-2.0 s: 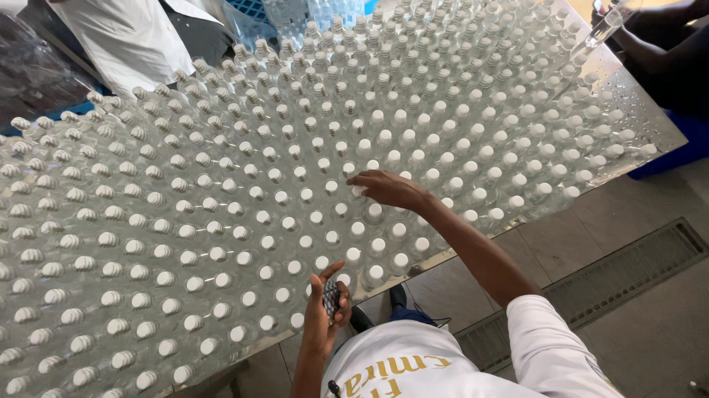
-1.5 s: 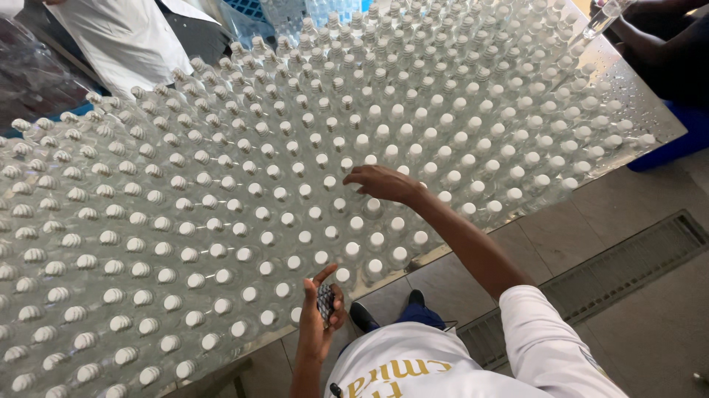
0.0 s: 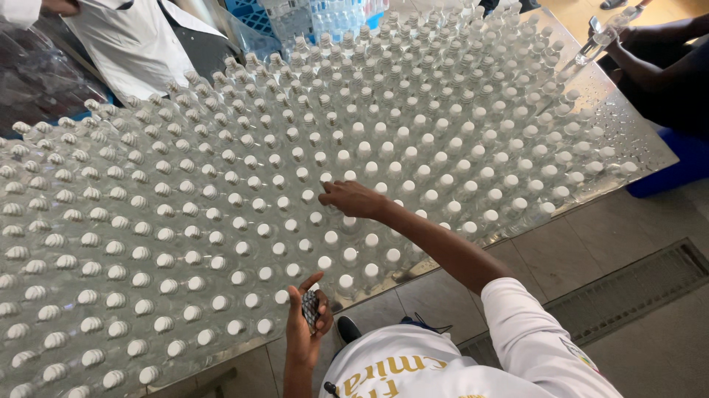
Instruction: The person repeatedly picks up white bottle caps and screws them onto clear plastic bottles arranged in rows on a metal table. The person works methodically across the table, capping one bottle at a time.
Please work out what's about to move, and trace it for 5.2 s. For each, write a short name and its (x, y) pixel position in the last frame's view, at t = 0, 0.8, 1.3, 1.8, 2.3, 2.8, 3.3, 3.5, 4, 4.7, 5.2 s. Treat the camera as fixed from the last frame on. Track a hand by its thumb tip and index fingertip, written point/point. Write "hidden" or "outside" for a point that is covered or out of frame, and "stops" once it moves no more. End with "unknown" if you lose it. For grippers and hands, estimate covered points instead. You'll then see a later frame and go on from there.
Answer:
stack of striped cap seal sleeves: (310, 306) (390, 277) (410, 294) (430, 295) (449, 289) (421, 301) (384, 292) (363, 289) (309, 299) (319, 291) (328, 285)
clear striped cap seal sleeve: hidden hidden hidden hidden hidden hidden hidden hidden (337, 188) (340, 150) (339, 146)
left hand: (292, 289)/(322, 275) (380, 253)/(410, 254) (399, 272)/(426, 267) (419, 273)/(443, 269) (439, 265)/(463, 262) (405, 273)/(429, 264) (374, 260)/(403, 277) (353, 259)/(383, 269) (290, 280)/(325, 265) (299, 273)/(330, 258) (307, 270)/(334, 254)
right hand: (340, 198)/(328, 202) (534, 269)/(532, 267) (449, 286)/(439, 266) (478, 272)/(480, 271) (525, 254)/(525, 251) (433, 304)/(425, 286) (393, 281)/(391, 276) (370, 277)/(362, 276) (340, 189)/(336, 182) (343, 150)/(337, 149) (342, 140)/(335, 140)

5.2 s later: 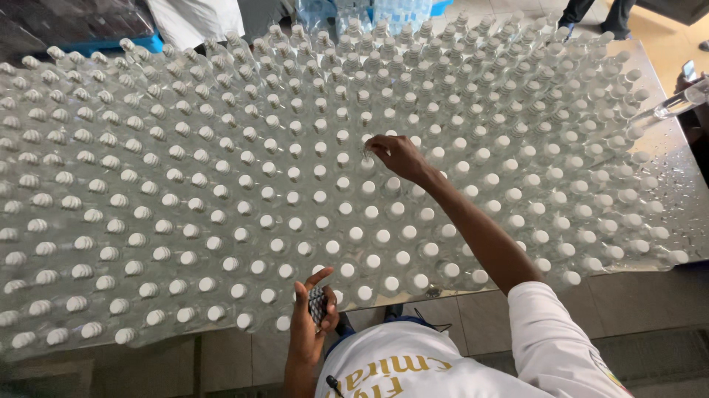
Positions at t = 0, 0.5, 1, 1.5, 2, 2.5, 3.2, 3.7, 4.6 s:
stack of striped cap seal sleeves: (317, 304) (318, 300) (318, 300) (325, 296) (373, 293) (370, 290) (326, 303) (332, 294) (344, 290)
clear striped cap seal sleeve: hidden hidden hidden hidden hidden (390, 268) (389, 129) (394, 132) (399, 133)
left hand: (298, 284)/(332, 270) (302, 279)/(334, 266) (302, 277)/(334, 265) (309, 274)/(340, 264) (362, 262)/(392, 264) (361, 261)/(389, 263) (306, 282)/(337, 266) (313, 271)/(344, 259) (322, 272)/(352, 254)
right hand: (372, 147)/(365, 144) (375, 164)/(363, 154) (369, 171)/(361, 148) (369, 181)/(356, 164) (380, 282)/(379, 274) (386, 268)/(376, 260) (387, 125)/(384, 121) (390, 139)/(390, 122) (361, 279)/(346, 265)

